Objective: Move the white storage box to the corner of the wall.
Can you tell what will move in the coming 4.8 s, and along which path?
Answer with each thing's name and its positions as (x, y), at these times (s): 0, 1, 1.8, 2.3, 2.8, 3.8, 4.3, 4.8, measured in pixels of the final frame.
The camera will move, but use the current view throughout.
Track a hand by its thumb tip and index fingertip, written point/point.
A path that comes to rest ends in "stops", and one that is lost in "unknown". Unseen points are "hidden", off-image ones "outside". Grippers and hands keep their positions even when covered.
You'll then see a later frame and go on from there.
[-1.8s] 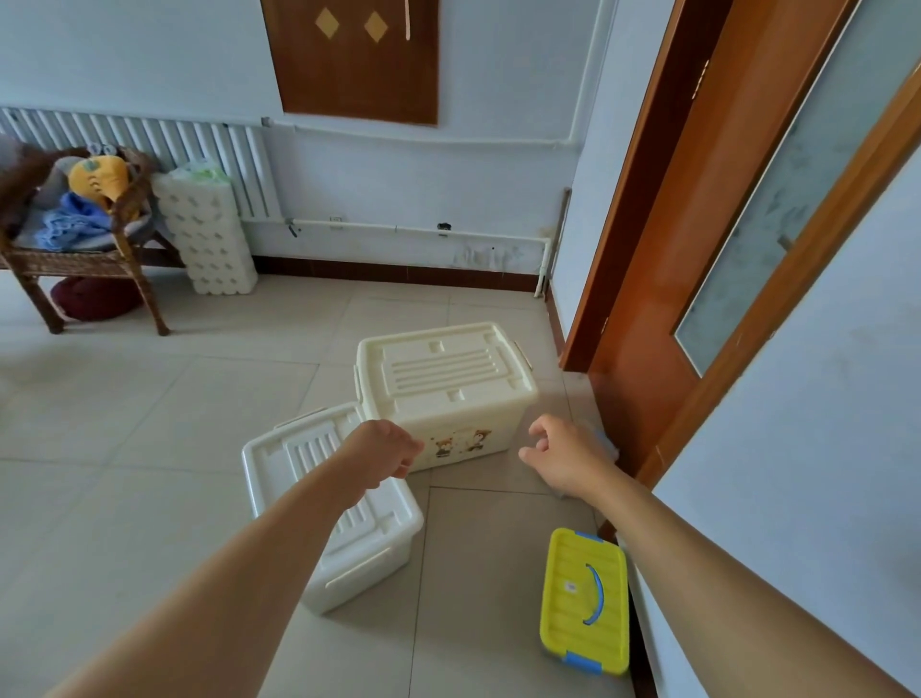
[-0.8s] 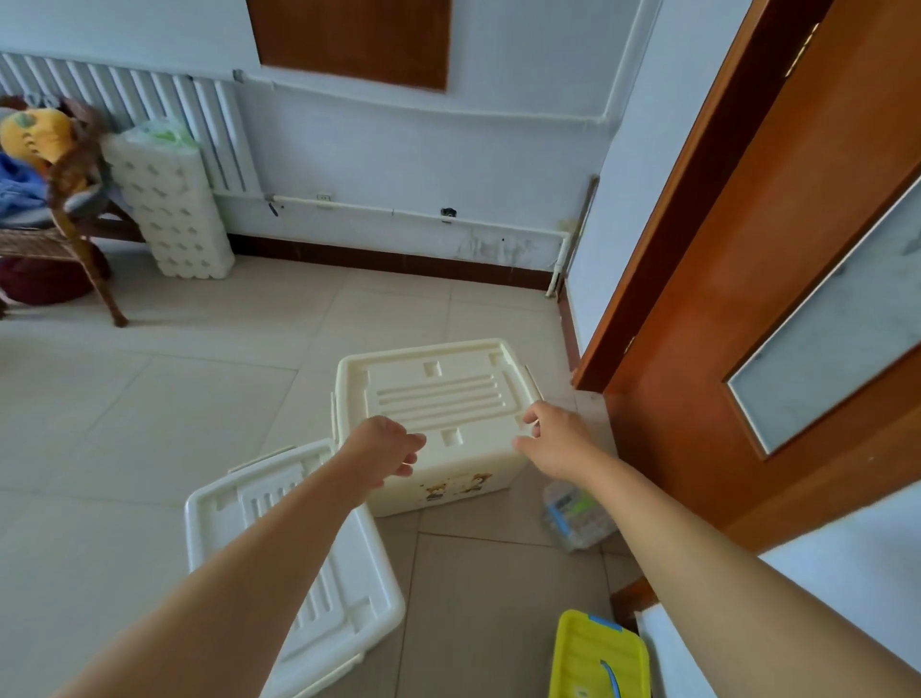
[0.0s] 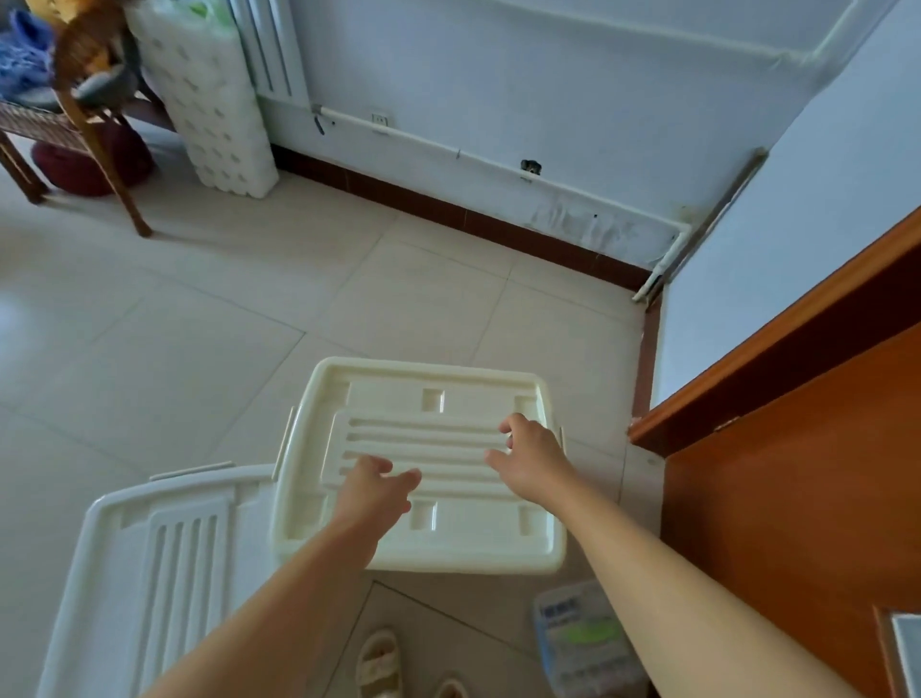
large cream storage box: (422, 461) (422, 461) (422, 461) (422, 461) (422, 461) (433, 435) (428, 409) (425, 405)
left hand: (417, 469)/(391, 461) (450, 443)/(431, 444) (402, 464)/(379, 470) (400, 512)/(366, 532) (390, 542)/(357, 576) (344, 484)/(326, 500) (327, 418)/(310, 428) (386, 433)/(347, 427)
right hand: (486, 448)/(503, 426) (468, 433)/(476, 414) (432, 404)/(437, 381) (431, 434)/(431, 407) (423, 400)/(422, 368) (463, 364)/(462, 346) (477, 357)/(482, 336) (452, 386)/(462, 362)

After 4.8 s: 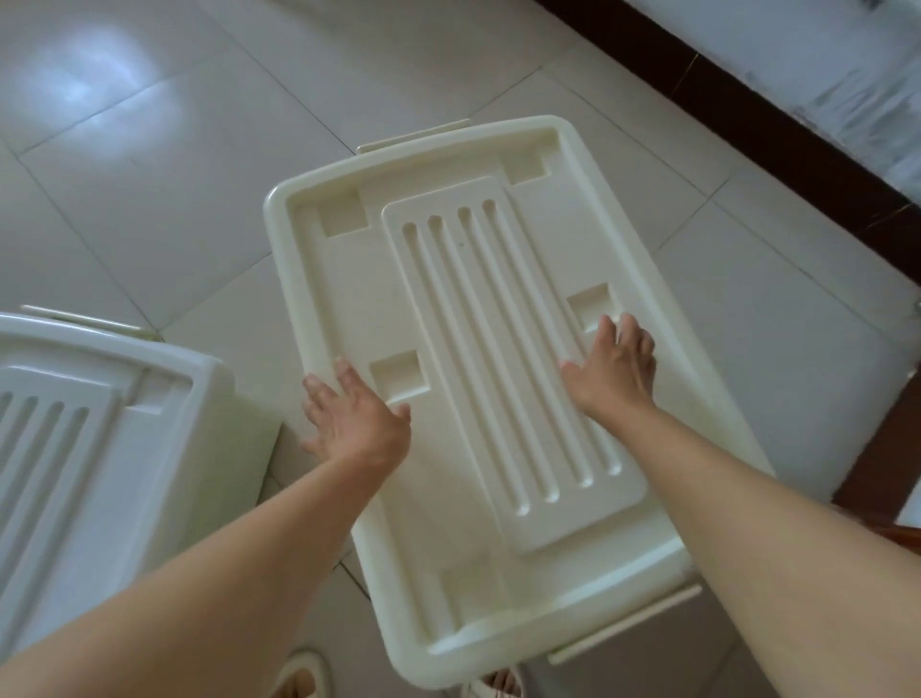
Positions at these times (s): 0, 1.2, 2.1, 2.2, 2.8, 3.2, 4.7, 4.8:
large cream storage box: (499, 367) (483, 367) (411, 310) (406, 306) (435, 292) (437, 299) (481, 289) (499, 272)
left hand: (401, 400)/(334, 357) (449, 650)/(475, 620) (303, 504)/(306, 455) (287, 461)/(283, 413) (322, 288)/(295, 257) (299, 280)/(242, 242) (345, 239)/(267, 221) (358, 210)/(277, 187)
right hand: (566, 355)/(606, 315) (536, 618)/(522, 549) (355, 523)/(397, 469) (371, 496)/(411, 441) (533, 294)/(549, 264) (553, 281)/(611, 238) (621, 281)/(698, 259) (652, 267)/(735, 250)

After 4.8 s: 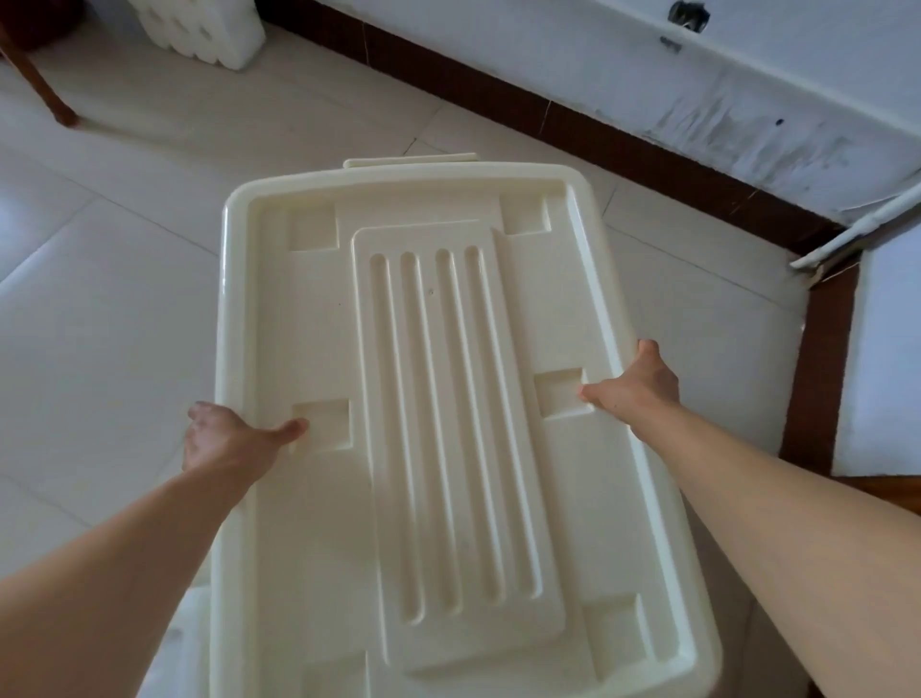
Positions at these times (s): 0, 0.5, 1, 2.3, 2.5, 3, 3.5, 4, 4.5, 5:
large cream storage box: (450, 429) (580, 331) (722, 223) (809, 184) (788, 181) (751, 190) (745, 200) (745, 197) (786, 170) (830, 133)
left hand: (302, 419)/(214, 421) (428, 262)/(342, 239) (593, 147)/(520, 111) (759, 107)/(735, 69) (756, 108)/(741, 71) (750, 124)/(752, 93) (753, 139)/(759, 113) (747, 140)/(752, 110) (804, 162)/(800, 125) (837, 161)/(810, 116)
right hand: (580, 387)/(640, 346) (742, 324)/(821, 303) (882, 240)/outside (907, 261)/outside (864, 261)/(914, 298) (780, 266)/(812, 313) (764, 270)/(792, 319) (765, 266)/(792, 316) (844, 245)/(873, 284) (911, 221)/outside

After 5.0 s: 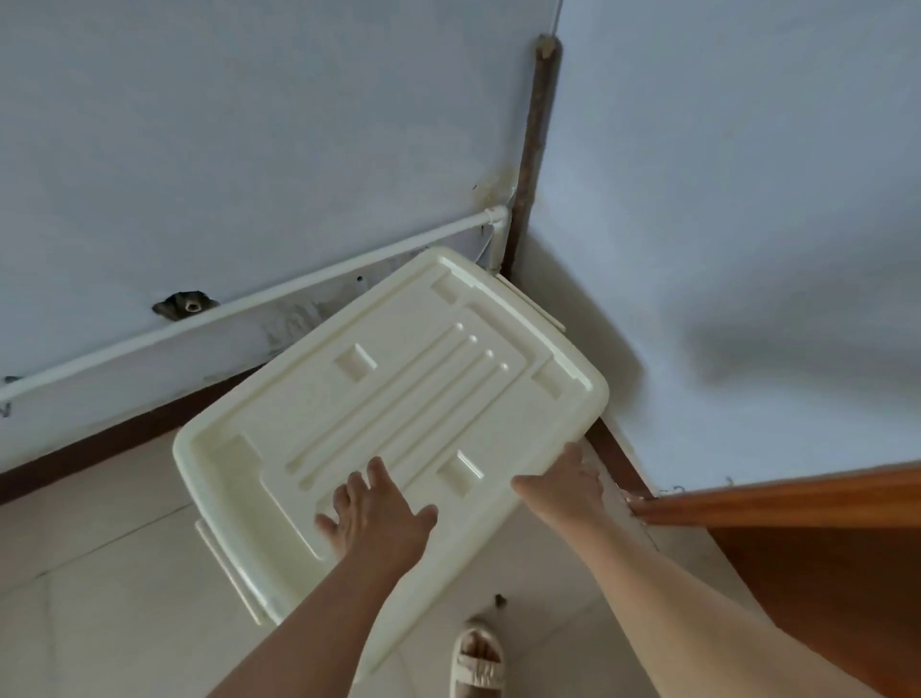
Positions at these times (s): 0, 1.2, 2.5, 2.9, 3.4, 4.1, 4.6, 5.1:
large cream storage box: (400, 425) (390, 391) (396, 391) (398, 391) (412, 384) stops
left hand: (429, 498)/(368, 449) (424, 599)/(427, 553) (401, 594)/(407, 549) (399, 596)/(410, 553) (406, 578)/(421, 535) (395, 583)/(409, 531) (412, 584)/(408, 548) (430, 618)/(403, 568)
right hand: (528, 484)/(564, 446) (529, 473)/(507, 466) (556, 506)/(533, 479) (539, 505)/(527, 490) (556, 493)/(535, 481) (559, 495)/(529, 478) (560, 505)/(528, 480) (590, 555)/(541, 519)

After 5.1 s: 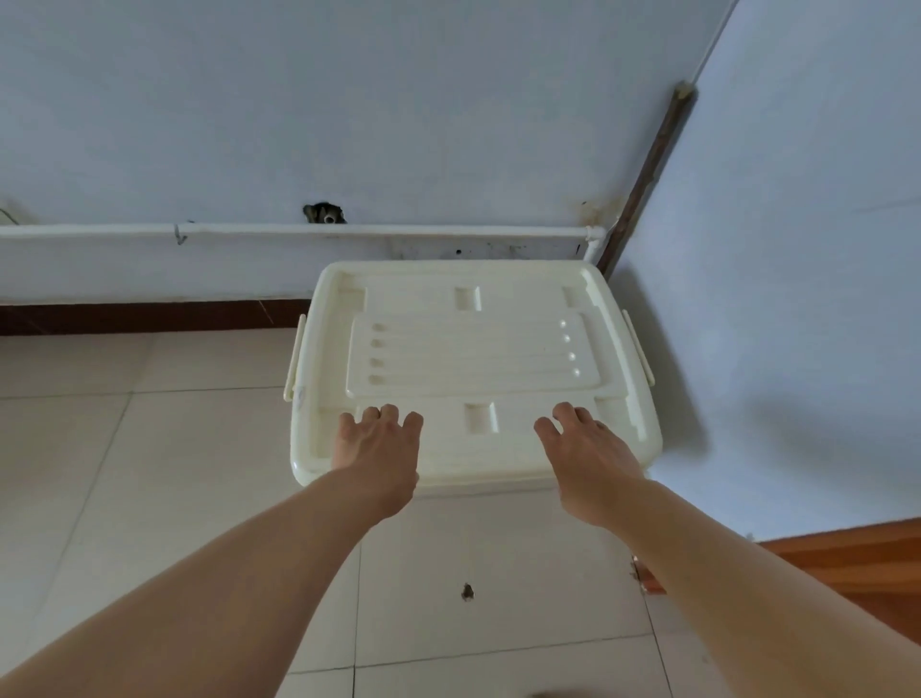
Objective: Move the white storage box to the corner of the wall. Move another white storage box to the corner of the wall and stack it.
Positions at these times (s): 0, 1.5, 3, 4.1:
left hand: (415, 458)/(410, 414) outside unknown
right hand: (573, 471)/(540, 426) outside unknown

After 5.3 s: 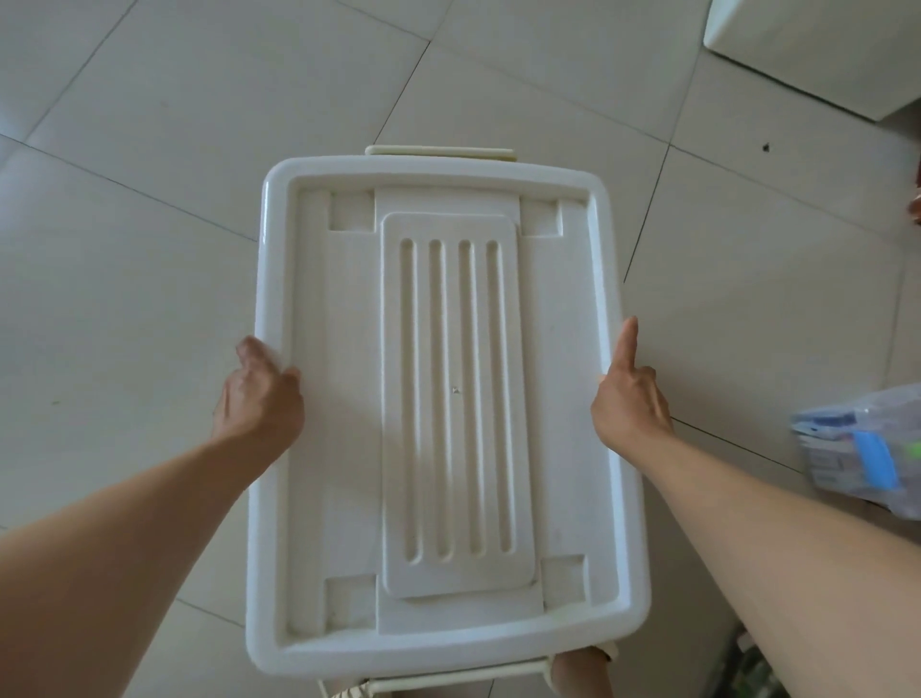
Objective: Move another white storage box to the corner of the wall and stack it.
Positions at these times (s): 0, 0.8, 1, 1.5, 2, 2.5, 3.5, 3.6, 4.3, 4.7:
smaller white storage box: (453, 403) outside outside outside outside outside outside outside outside outside
left hand: (284, 368)/(264, 366) (655, 89)/(600, 77) outside outside outside outside outside outside outside outside
right hand: (616, 391)/(644, 316) outside outside outside outside outside outside outside outside outside

